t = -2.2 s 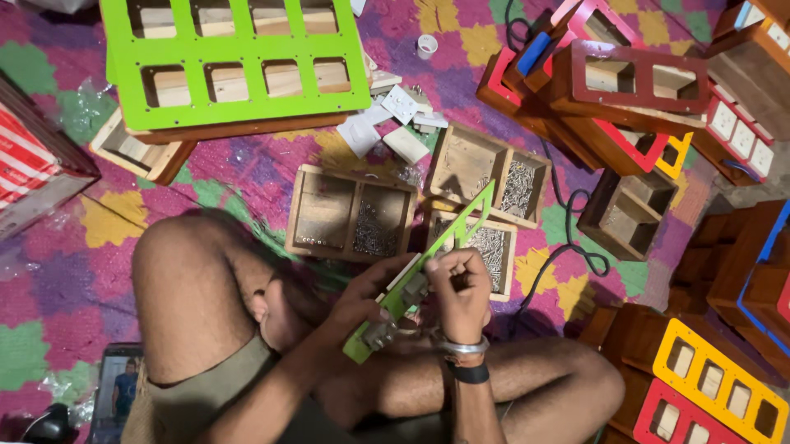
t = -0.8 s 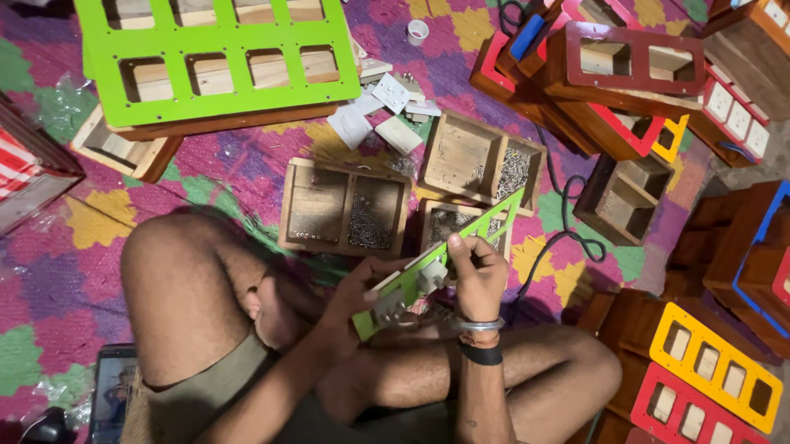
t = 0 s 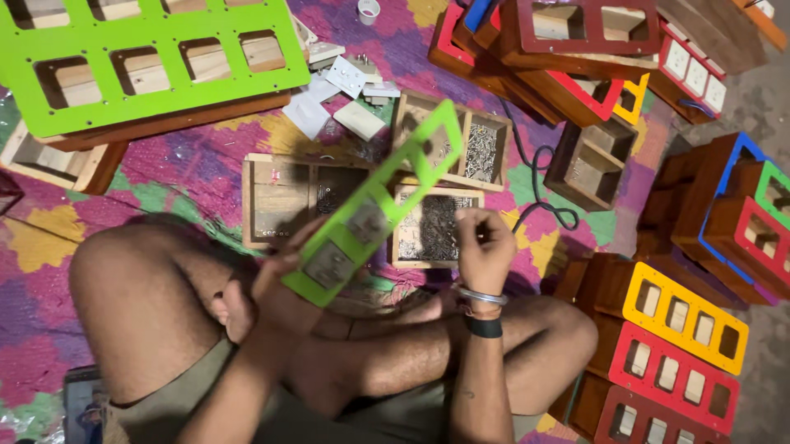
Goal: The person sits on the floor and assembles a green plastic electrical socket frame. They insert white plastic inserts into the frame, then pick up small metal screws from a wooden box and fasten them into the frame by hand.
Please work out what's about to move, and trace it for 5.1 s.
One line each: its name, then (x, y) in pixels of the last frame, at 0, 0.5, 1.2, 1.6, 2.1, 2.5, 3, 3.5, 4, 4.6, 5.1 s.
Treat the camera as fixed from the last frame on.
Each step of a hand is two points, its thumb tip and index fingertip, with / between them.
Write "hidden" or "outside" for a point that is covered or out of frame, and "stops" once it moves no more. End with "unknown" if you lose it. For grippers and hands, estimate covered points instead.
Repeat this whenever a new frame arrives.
green four-slot socket frame: (375, 205) (373, 207) (368, 214) (386, 226) (394, 232) (395, 228) (388, 221) (392, 223) (403, 215) (384, 214) (388, 222)
left hand: (296, 261)/(336, 221) (303, 243)/(331, 222) (307, 245)/(338, 217) (328, 258)/(358, 227) (342, 267)/(369, 235) (346, 269)/(370, 234) (343, 269)/(366, 232) (345, 263)/(368, 232) (359, 289)/(368, 234) (331, 254)/(356, 220) (336, 259)/(360, 227)
right hand: (453, 218)/(450, 220) (408, 245)/(405, 230) (428, 230)/(429, 224) (401, 244)/(404, 236) (391, 243)/(389, 236) (389, 241)/(391, 233) (379, 241)/(384, 236) (399, 229)/(396, 223) (454, 223)/(449, 216) (407, 242)/(413, 236) (433, 241)/(437, 234)

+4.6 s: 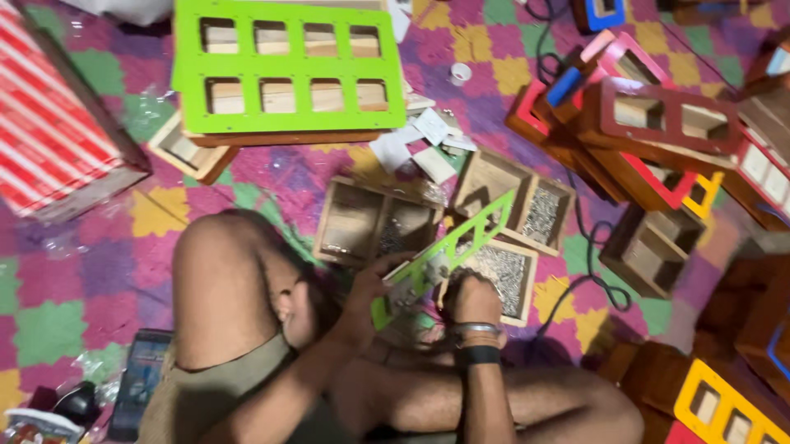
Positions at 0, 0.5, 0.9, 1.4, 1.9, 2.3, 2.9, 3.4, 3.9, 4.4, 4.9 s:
green four-slot socket frame: (442, 257) (444, 264) (458, 270) (457, 266) (459, 254) (452, 250) (448, 258) (443, 259) (539, 288) (506, 264) (405, 239)
left hand: (386, 283)/(414, 256) (390, 288)/(416, 263) (406, 305)/(428, 276) (406, 309)/(429, 275) (402, 300)/(425, 269) (401, 294)/(422, 264) (397, 299)/(419, 269) (394, 295)/(418, 266) (467, 370)/(487, 347) (463, 304)/(473, 273) (333, 263)/(370, 234)
right hand: (452, 288)/(459, 283) (480, 293)/(485, 286) (449, 294)/(452, 284) (444, 291)/(448, 284) (439, 281)/(443, 277) (432, 275)/(439, 274) (432, 277)/(447, 275) (449, 278)/(447, 270) (477, 294)/(470, 285) (493, 257)/(478, 252) (449, 277)/(448, 266)

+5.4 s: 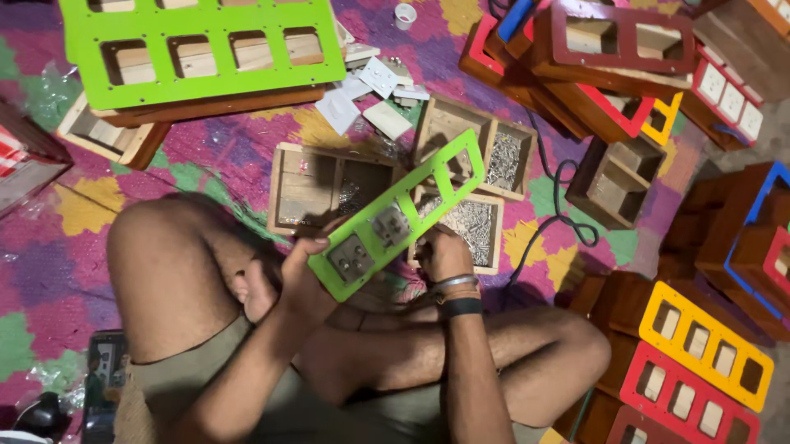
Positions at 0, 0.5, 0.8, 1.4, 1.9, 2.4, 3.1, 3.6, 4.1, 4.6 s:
green four-slot socket frame: (397, 215) (400, 221) (413, 232) (417, 233) (412, 229) (418, 230) (426, 226) (446, 229) (332, 132) (229, 124)
white square switch insert: (337, 110) (337, 110) (337, 110) (337, 110) (337, 110) (337, 110) (337, 110) (337, 110) (346, 111) (355, 113)
left hand: (321, 242)/(356, 215) (332, 244)/(366, 220) (354, 258)/(385, 229) (362, 267)/(388, 241) (359, 265)/(384, 236) (370, 273)/(391, 243) (387, 283)/(401, 241) (414, 303)/(394, 216) (337, 210)/(295, 154) (258, 170)/(255, 122)
right hand: (423, 249)/(422, 237) (426, 245)/(428, 238) (433, 251)/(434, 243) (406, 248)/(409, 238) (395, 246)/(402, 238) (411, 242)/(420, 235) (445, 238)/(453, 236) (484, 232)/(475, 222) (429, 187)/(423, 192) (390, 118)/(397, 120)

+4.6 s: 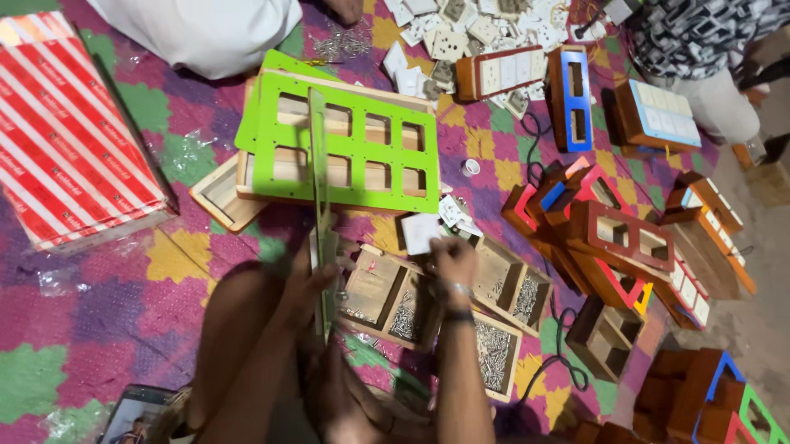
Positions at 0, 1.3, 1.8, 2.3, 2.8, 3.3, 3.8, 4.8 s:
green four-slot socket frame: (321, 216) (398, 379) (376, 305) (360, 334) (364, 339) (379, 352) (380, 356) (364, 322)
white square switch insert: (421, 233) (446, 381) (418, 310) (403, 333) (409, 337) (414, 346) (415, 350) (392, 319)
left hand: (339, 262)/(334, 216) (392, 412)/(401, 334) (389, 347)/(369, 266) (372, 375)/(355, 290) (381, 380)/(367, 293) (397, 400)/(389, 314) (400, 395)/(397, 316) (385, 369)/(361, 291)
right hand: (432, 236)/(437, 239) (484, 390)/(471, 381) (489, 353)/(481, 352) (356, 303)/(362, 294) (390, 301)/(396, 289) (475, 352)/(471, 345) (446, 366)/(446, 358) (434, 321)/(430, 313)

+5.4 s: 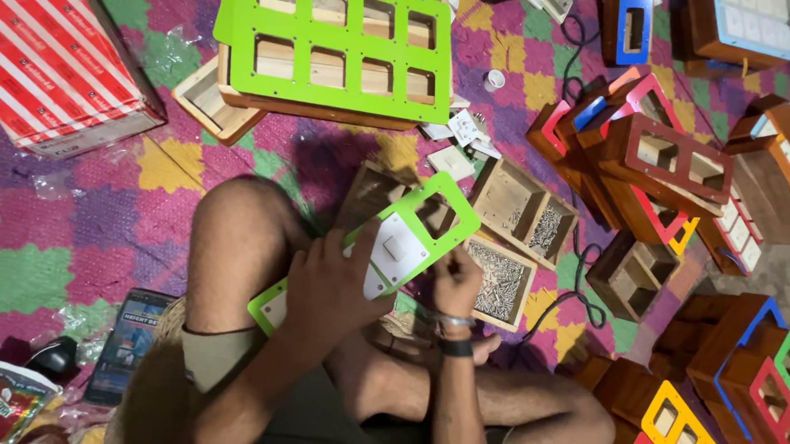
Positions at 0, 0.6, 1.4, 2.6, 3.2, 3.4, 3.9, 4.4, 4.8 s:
green four-slot socket frame: (365, 257) (368, 265) (372, 270) (394, 268) (350, 236) (332, 232) (362, 263) (372, 286) (371, 280)
white square switch insert: (395, 249) (401, 255) (406, 260) (410, 258) (370, 231) (350, 219) (392, 254) (409, 279) (406, 275)
left hand: (388, 296)/(373, 217) (388, 301)/(379, 228) (397, 306)/(379, 229) (157, 337)/(131, 303) (353, 295)/(316, 208) (337, 287)/(297, 200) (366, 311)/(344, 226) (367, 318)/(370, 242) (370, 328)/(359, 240)
right hand: (438, 256)/(446, 239) (403, 292)/(407, 288) (400, 293)/(407, 294) (449, 269)/(431, 278) (439, 249)/(426, 256) (399, 241)/(415, 241) (431, 243)/(433, 243) (445, 268)/(443, 261) (495, 266)/(493, 263)

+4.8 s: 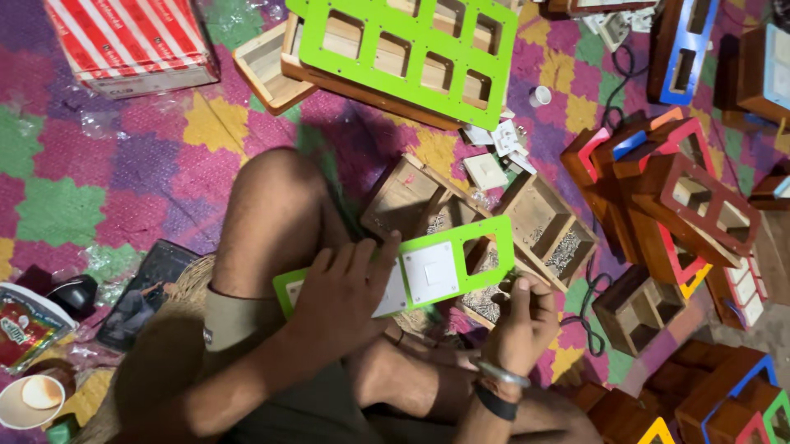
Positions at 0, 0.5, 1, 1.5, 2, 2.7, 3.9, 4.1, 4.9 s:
green four-slot socket frame: (395, 271) (385, 250) (386, 261) (385, 267) (378, 287) (391, 305) (392, 307) (393, 308) (403, 322)
white square switch insert: (431, 273) (408, 244) (396, 252) (396, 246) (408, 262) (423, 284) (425, 285) (425, 288) (437, 304)
left hand: (385, 319)/(392, 230) (390, 296)/(371, 219) (391, 320)/(432, 257) (363, 315)/(395, 220) (357, 277)/(389, 274) (378, 310)/(410, 288) (388, 311)/(417, 285) (389, 314)/(418, 287) (407, 335)/(442, 277)
right hand: (515, 280)/(512, 276) (475, 245)/(457, 242) (459, 245)/(445, 255) (523, 274)/(510, 276) (460, 288)/(461, 276) (477, 287)/(483, 286) (467, 285)/(470, 277) (465, 287)/(466, 278) (454, 283)/(449, 285)

